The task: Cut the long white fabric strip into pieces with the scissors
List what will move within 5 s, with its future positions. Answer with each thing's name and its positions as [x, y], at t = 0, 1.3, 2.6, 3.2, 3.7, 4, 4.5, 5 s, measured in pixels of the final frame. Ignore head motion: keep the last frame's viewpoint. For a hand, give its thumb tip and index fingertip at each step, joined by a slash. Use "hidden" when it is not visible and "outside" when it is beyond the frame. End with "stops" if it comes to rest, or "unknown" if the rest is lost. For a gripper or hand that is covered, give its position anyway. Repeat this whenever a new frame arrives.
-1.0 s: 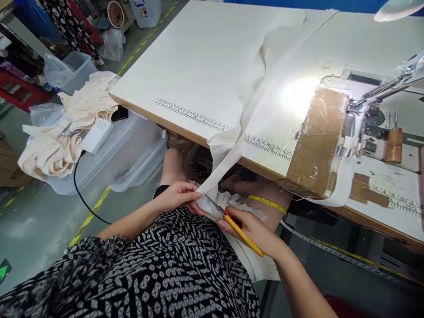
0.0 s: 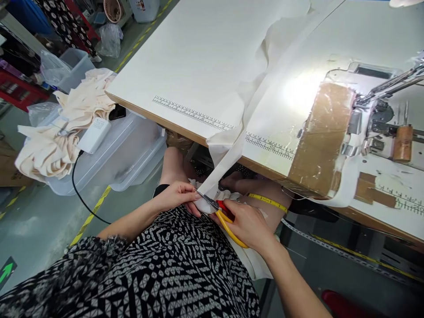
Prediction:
yellow and red handled scissors: [223, 214] [251, 230] [230, 219] [259, 229] [248, 227] [243, 225] [234, 223] [224, 213]
long white fabric strip: [246, 113] [184, 100] [182, 104] [189, 93] [195, 110] [211, 115] [228, 110] [228, 106]
left hand: [204, 196]/[200, 203] [218, 197]/[211, 200] [216, 193]/[206, 201] [201, 134]/[201, 119] [196, 94]/[196, 97] [198, 176]/[194, 180] [202, 194]/[199, 198] [200, 191]/[198, 197]
right hand: [213, 211]/[228, 218] [234, 229]/[246, 238] [216, 215]/[235, 222] [239, 217]/[243, 218] unknown

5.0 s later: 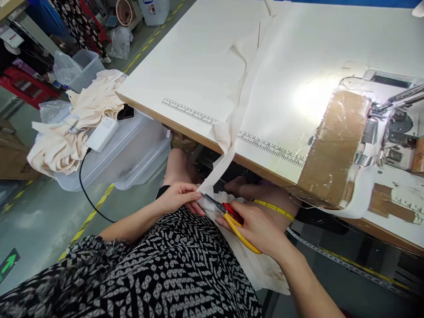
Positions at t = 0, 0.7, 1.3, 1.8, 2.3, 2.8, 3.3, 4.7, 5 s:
yellow and red handled scissors: [229, 217] [225, 213] [253, 232] [261, 240] [245, 229] [240, 226] [237, 224] hidden hidden
long white fabric strip: [237, 110] [240, 102] [237, 93] [184, 97] [188, 97] [184, 97] [187, 97] [241, 108] [244, 113]
left hand: [206, 193]/[203, 200] [206, 194]/[201, 203] [192, 157]/[191, 163] [211, 206]/[214, 204] [226, 199]/[218, 204] [223, 194]/[213, 200] [223, 197]/[212, 201] [217, 184]/[209, 188] [212, 198]/[208, 203]
right hand: [218, 216]/[237, 222] [215, 210]/[232, 219] [239, 229]/[254, 239] [242, 233]/[252, 243] [230, 230]/[244, 237] [226, 225]/[244, 234] [223, 222]/[243, 230] unknown

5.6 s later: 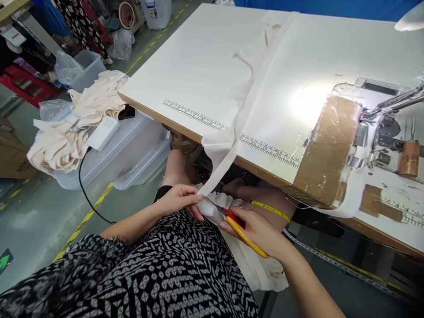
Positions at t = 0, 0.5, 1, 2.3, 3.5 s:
yellow and red handled scissors: [232, 222] [229, 219] [227, 215] [252, 238] [242, 230]
long white fabric strip: [243, 110] [244, 109] [248, 100] [232, 95] [233, 98]
left hand: [206, 197]/[204, 203] [204, 196]/[203, 202] [202, 191]/[201, 193] [221, 200]/[217, 204] [224, 196]/[217, 202]
right hand: [217, 222]/[235, 227] [218, 216]/[238, 225] [218, 214]/[234, 222] [236, 234]/[245, 243] [226, 226]/[246, 237]

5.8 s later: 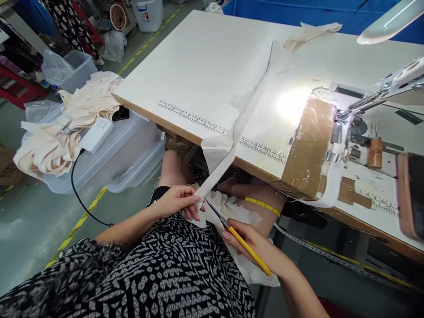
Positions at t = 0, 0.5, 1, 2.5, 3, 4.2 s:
yellow and red handled scissors: [233, 231] [226, 222] [222, 217] [245, 231] [236, 227] [232, 221]
long white fabric strip: [244, 115] [242, 118] [244, 117] [233, 111] stops
left hand: [204, 197]/[201, 205] [204, 198]/[199, 206] [205, 198]/[199, 207] [222, 201]/[214, 206] [219, 197]/[213, 203] [220, 200]/[211, 206]
right hand: [219, 231]/[230, 240] [213, 221]/[233, 228] [211, 216]/[228, 223] [231, 231]/[239, 238] [224, 227]/[238, 235] [220, 221]/[236, 230]

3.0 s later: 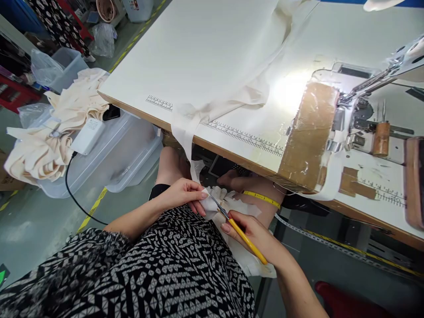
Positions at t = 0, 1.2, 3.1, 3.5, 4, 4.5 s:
yellow and red handled scissors: [233, 223] [228, 218] hidden [230, 225] [225, 217] [220, 214]
long white fabric strip: [224, 104] [224, 103] [257, 113] [255, 117] [254, 114] [252, 113]
left hand: [212, 194]/[207, 201] [214, 197]/[206, 204] [209, 195]/[204, 197] [202, 195]/[197, 199] [202, 196]/[196, 200] [201, 197]/[196, 202]

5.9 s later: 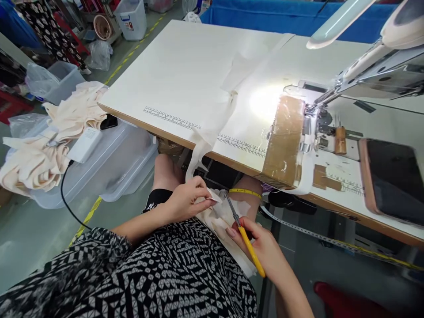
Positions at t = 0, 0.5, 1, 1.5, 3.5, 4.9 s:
yellow and red handled scissors: [242, 231] [235, 224] [231, 222] [228, 219] [308, 307] [223, 218]
long white fabric strip: [222, 110] [226, 108] [226, 107] [227, 108] [241, 124] [248, 124]
left hand: [216, 203]/[212, 205] [213, 196]/[208, 204] [212, 194]/[205, 204] [211, 197]/[205, 206] [207, 185]/[199, 184] [202, 195]/[198, 202]
right hand: [226, 228]/[238, 237] [223, 225]/[234, 233] [217, 222]/[235, 228] [215, 219]/[234, 224] [296, 302]/[297, 304] [213, 217]/[231, 224]

